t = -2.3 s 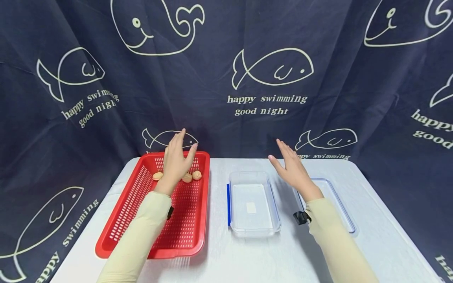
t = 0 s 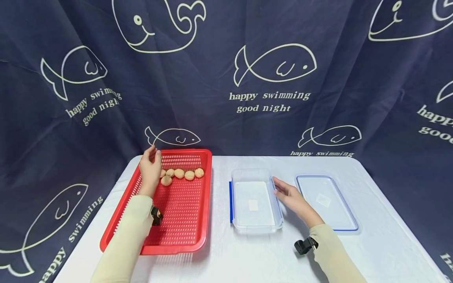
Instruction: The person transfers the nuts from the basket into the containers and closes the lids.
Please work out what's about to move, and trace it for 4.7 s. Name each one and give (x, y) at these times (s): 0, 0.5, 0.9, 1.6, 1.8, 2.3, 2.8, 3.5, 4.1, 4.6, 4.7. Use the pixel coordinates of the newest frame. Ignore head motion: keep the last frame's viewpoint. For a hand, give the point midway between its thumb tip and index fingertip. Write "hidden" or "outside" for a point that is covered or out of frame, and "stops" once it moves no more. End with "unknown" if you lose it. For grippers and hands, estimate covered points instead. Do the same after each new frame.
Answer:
tan walnut: (166, 181) (166, 181) (166, 181) (167, 181) (166, 181) (165, 177) (168, 169) (175, 158) (196, 147) (221, 142) (226, 142)
left hand: (159, 149) (166, 162) (167, 175) (171, 180) (171, 181) (168, 177) (170, 169) (178, 158) (198, 146) (225, 142) (230, 142)

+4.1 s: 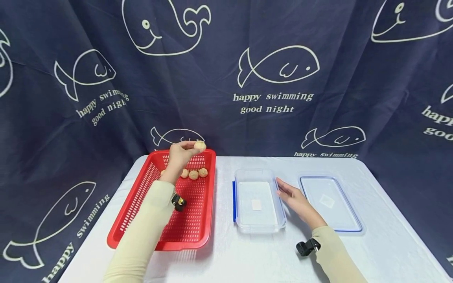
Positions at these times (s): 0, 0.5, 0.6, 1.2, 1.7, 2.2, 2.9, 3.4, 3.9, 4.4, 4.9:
tan walnut: (200, 146) (225, 142) (230, 142) (255, 156) (267, 176) (268, 192) (269, 204) stops
left hand: (203, 146) (228, 142) (233, 142) (259, 157) (272, 177) (272, 193) (274, 205) (276, 206) (274, 200) (275, 178) (256, 149)

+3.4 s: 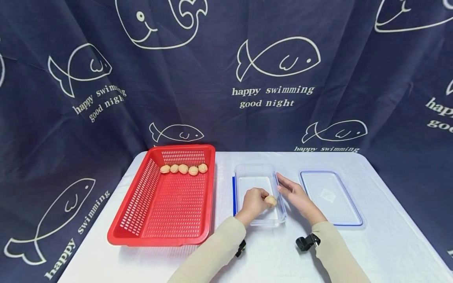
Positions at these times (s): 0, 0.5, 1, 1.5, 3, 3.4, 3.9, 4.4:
left hand: (276, 202) (274, 196) (275, 174) (255, 145) (175, 155) (168, 161) (169, 167) (171, 171)

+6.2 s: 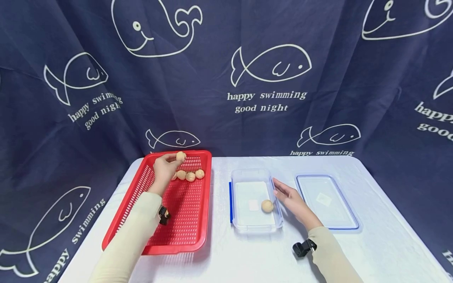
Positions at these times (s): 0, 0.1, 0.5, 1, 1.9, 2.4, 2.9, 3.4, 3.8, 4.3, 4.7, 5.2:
tan walnut: (181, 156) (184, 154) (197, 150) (217, 146) (248, 161) (256, 173) (259, 182) (259, 188) (262, 189) (261, 184) stops
left hand: (184, 157) (187, 156) (200, 151) (221, 148) (253, 163) (260, 175) (263, 184) (264, 190) (263, 189) (260, 175) (254, 161) (226, 145)

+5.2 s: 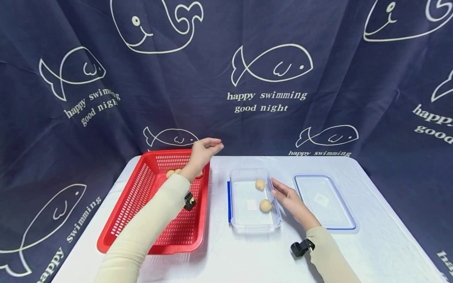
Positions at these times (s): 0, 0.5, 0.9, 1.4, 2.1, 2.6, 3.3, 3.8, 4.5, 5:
tan walnut: (171, 174) (171, 174) (171, 174) (171, 174) (171, 174) (171, 174) (170, 174) (170, 171) (178, 159) (197, 150)
left hand: (226, 145) (198, 145) (183, 152) (172, 162) (173, 173) (173, 176) (172, 176) (172, 171) (181, 160) (200, 151)

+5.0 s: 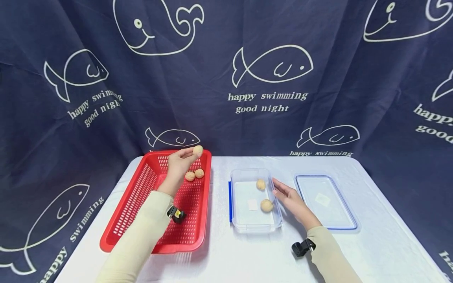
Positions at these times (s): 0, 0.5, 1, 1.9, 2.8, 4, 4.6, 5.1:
tan walnut: (198, 150) (224, 149) (252, 164) (269, 208) (268, 222) stops
left hand: (201, 152) (229, 151) (257, 166) (272, 211) (275, 209) (211, 148) (186, 154) (187, 166)

